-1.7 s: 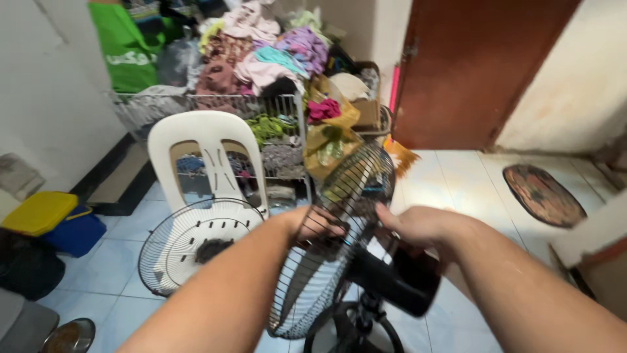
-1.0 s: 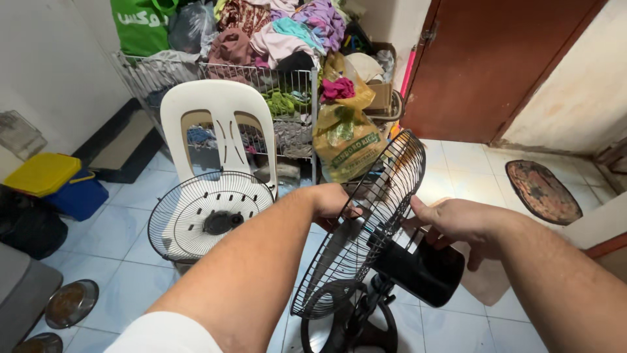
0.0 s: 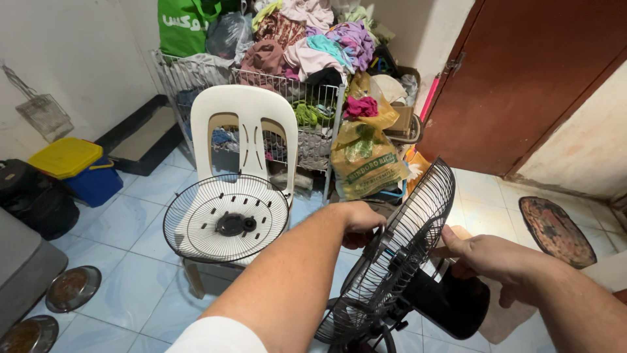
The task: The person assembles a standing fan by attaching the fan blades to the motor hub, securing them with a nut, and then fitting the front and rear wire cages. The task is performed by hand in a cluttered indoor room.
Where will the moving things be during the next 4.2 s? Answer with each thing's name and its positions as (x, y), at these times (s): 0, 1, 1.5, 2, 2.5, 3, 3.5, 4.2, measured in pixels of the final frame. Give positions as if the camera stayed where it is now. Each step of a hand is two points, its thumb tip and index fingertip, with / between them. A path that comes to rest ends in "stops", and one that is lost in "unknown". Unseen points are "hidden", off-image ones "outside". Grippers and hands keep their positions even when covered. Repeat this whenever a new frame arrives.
gray three-blade fan propeller: (382, 245) (381, 245) (383, 245) (381, 250) (378, 248) (378, 248) (374, 255) (372, 249)
left hand: (385, 226)/(372, 239) (388, 222)/(385, 232) (389, 223)/(377, 243) (390, 225)/(382, 249) (381, 232)/(379, 240) (377, 235)/(378, 239) (370, 240)/(385, 232) (383, 225)/(380, 237)

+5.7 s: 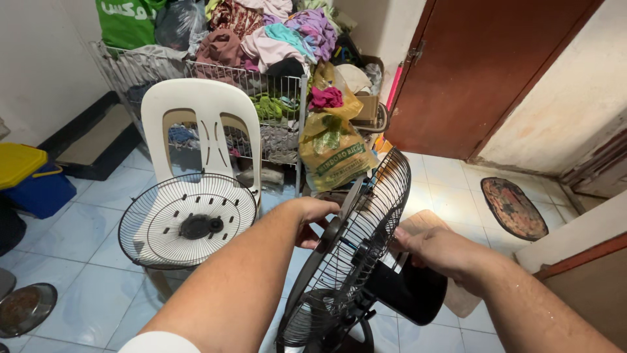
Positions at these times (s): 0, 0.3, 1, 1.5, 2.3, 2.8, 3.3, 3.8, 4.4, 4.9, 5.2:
black standing fan with rear wire cage: (379, 279) (379, 278) (375, 275) (375, 272) (377, 272) (380, 273) (382, 270) (386, 272) (384, 264) (385, 261) (381, 247)
gray three-blade fan propeller: (333, 233) (334, 233) (338, 230) (337, 226) (334, 231) (344, 238) (348, 235) (340, 232) (334, 232) (345, 237) (348, 222)
left hand: (343, 212)/(334, 232) (346, 212)/(336, 235) (343, 198)/(327, 232) (347, 209)/(331, 233) (345, 212)/(335, 229) (351, 225)/(348, 231) (352, 223)/(346, 227) (349, 229)/(352, 234) (342, 226)/(350, 212) (356, 239)/(356, 236) (352, 249)/(358, 226)
right hand: (396, 232)/(399, 260) (398, 232)/(398, 258) (398, 229)/(394, 252) (397, 227)/(396, 257) (396, 227)/(396, 252) (403, 228)/(395, 251) (403, 226)/(398, 249) (403, 229)/(403, 242) (419, 246)/(414, 251) (423, 246)/(417, 241) (358, 245)/(419, 245)

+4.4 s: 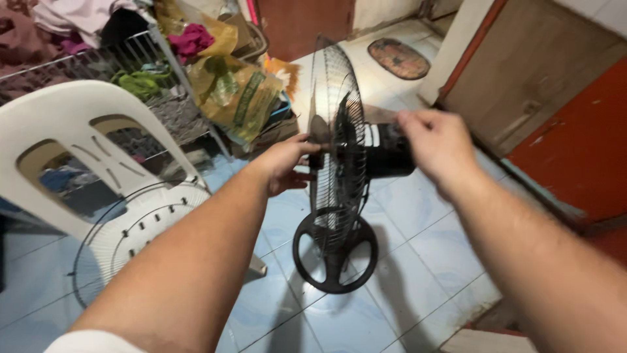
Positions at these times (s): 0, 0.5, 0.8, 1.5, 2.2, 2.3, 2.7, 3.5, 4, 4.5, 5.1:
black standing fan with rear wire cage: (370, 157) (374, 150) (367, 144) stops
gray three-blade fan propeller: (321, 157) (334, 155) (328, 141) (328, 149) stops
black blade nut: (193, 234) (193, 234) hidden hidden hidden hidden hidden (194, 229) (195, 225) (250, 171) (324, 161)
left hand: (317, 150)/(312, 135) (336, 153)/(332, 151) (337, 164)/(327, 142) (327, 167)/(325, 155) (285, 178)/(296, 170) (270, 179)/(281, 170) (199, 199)/(207, 193) (189, 242)/(201, 225) (199, 225)/(195, 214) (253, 177)/(250, 154) (324, 174)/(328, 152)
right hand: (402, 115)/(397, 124) (417, 107)/(401, 111) (360, 148)/(404, 113) (385, 165)/(398, 102) (300, 195)/(307, 177) (305, 205)/(320, 188) (306, 205)/(328, 197) (316, 198)/(337, 201) (322, 196)/(344, 199) (340, 188)/(354, 191) (348, 190)/(355, 191)

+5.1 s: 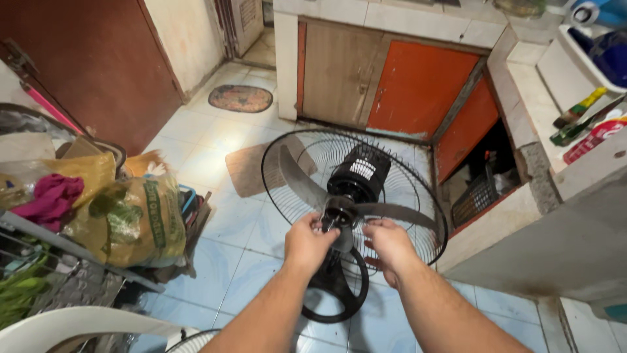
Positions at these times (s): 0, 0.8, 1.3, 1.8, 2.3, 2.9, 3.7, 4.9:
black blade nut: (324, 224) (339, 221) (336, 219) (338, 223) (340, 222) (341, 219) (340, 221) (333, 224)
left hand: (337, 232)/(319, 214) (334, 216)/(333, 224) (342, 222)/(327, 216) (329, 218)/(330, 223) (330, 217)/(330, 221) (332, 218)/(336, 224) (330, 218)/(330, 223) (344, 231)/(329, 220)
right hand: (364, 228)/(363, 225) (350, 216)/(354, 216) (351, 217)/(351, 219) (350, 218)/(351, 217) (354, 219)/(352, 220) (356, 218)/(354, 218) (351, 221)/(351, 221) (346, 222)/(346, 224)

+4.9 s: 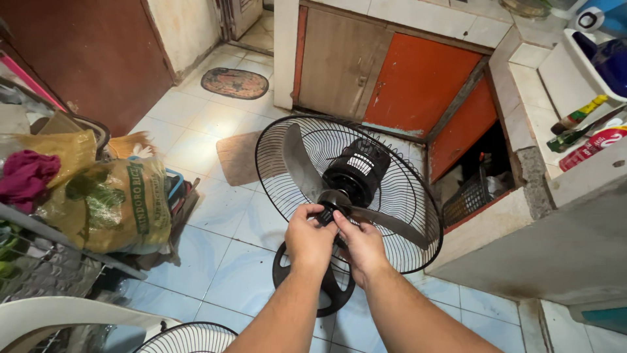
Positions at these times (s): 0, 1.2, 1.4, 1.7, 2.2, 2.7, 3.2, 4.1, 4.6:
gray three-blade fan propeller: (334, 203) (332, 205) (331, 205) (331, 206) (328, 207) (328, 205) (332, 213) (340, 216) (364, 207)
black blade nut: (324, 216) (325, 215) (325, 216) (325, 216) (322, 217) (320, 213) (323, 220) (331, 224) (359, 218)
left hand: (336, 223)/(321, 211) (332, 225)/(314, 211) (318, 217)/(307, 210) (323, 217)/(317, 215) (329, 229)/(313, 214) (325, 219)/(314, 214) (316, 221)/(317, 229) (333, 222)/(332, 235) (365, 219)/(361, 230)
right hand: (338, 214)/(337, 216) (338, 217)/(339, 217) (340, 222)/(341, 217) (340, 223)/(341, 218) (341, 224)/(339, 219) (356, 229)/(356, 217) (373, 203)/(363, 205) (364, 188)/(355, 199) (375, 177)/(374, 187)

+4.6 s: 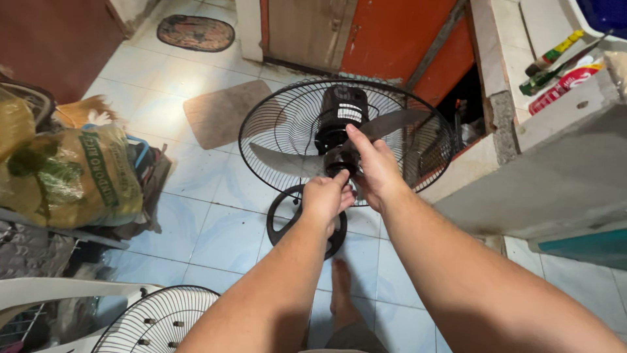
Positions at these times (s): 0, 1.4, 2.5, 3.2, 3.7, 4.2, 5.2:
gray three-blade fan propeller: (342, 160) (331, 170) stops
black blade nut: (339, 172) (325, 180) (328, 178) stops
left hand: (345, 172)/(342, 183) (325, 182)/(313, 180) (317, 176)/(318, 177) (338, 181)/(320, 174) (334, 175)/(323, 174) (337, 181)/(314, 172) (320, 178)/(326, 184)
right hand: (352, 127)/(352, 138) (353, 177)/(352, 162) (349, 167)/(350, 159) (350, 170)/(352, 161) (342, 169)/(347, 164) (344, 174)/(347, 165) (346, 168)/(347, 162)

